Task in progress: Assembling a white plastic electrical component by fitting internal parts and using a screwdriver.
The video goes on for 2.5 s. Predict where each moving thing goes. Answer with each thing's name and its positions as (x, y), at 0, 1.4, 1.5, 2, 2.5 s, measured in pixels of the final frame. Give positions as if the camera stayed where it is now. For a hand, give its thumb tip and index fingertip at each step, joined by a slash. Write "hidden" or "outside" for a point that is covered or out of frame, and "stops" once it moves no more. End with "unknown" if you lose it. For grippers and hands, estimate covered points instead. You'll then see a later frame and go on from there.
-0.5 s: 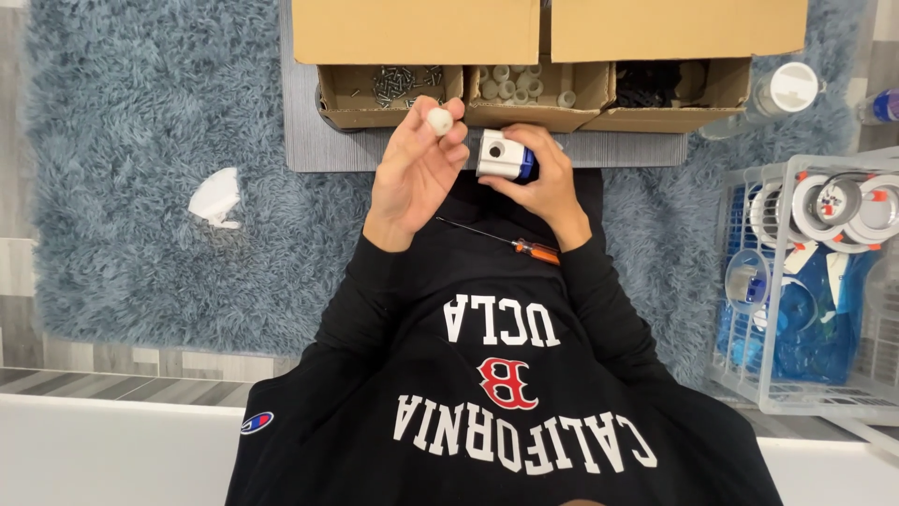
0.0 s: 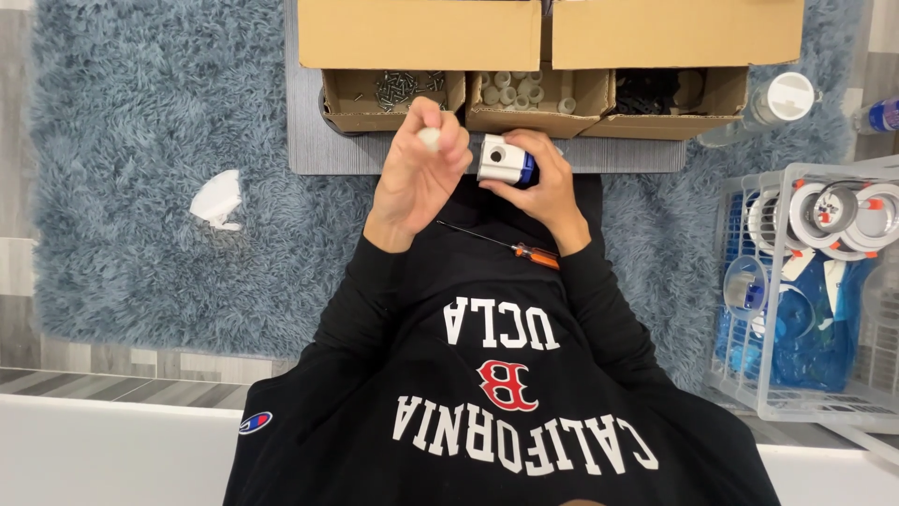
white and blue electrical housing: (507, 162) (508, 161) (508, 164) (510, 165) (485, 155)
left hand: (414, 131)/(430, 125) (517, 127)/(510, 118) (524, 119)/(520, 114) (519, 176)/(518, 156) (501, 170)/(498, 149)
right hand: (481, 178)/(509, 138) (483, 181)/(507, 138) (482, 182)/(506, 138) (486, 178)/(512, 137) (527, 220)/(542, 193)

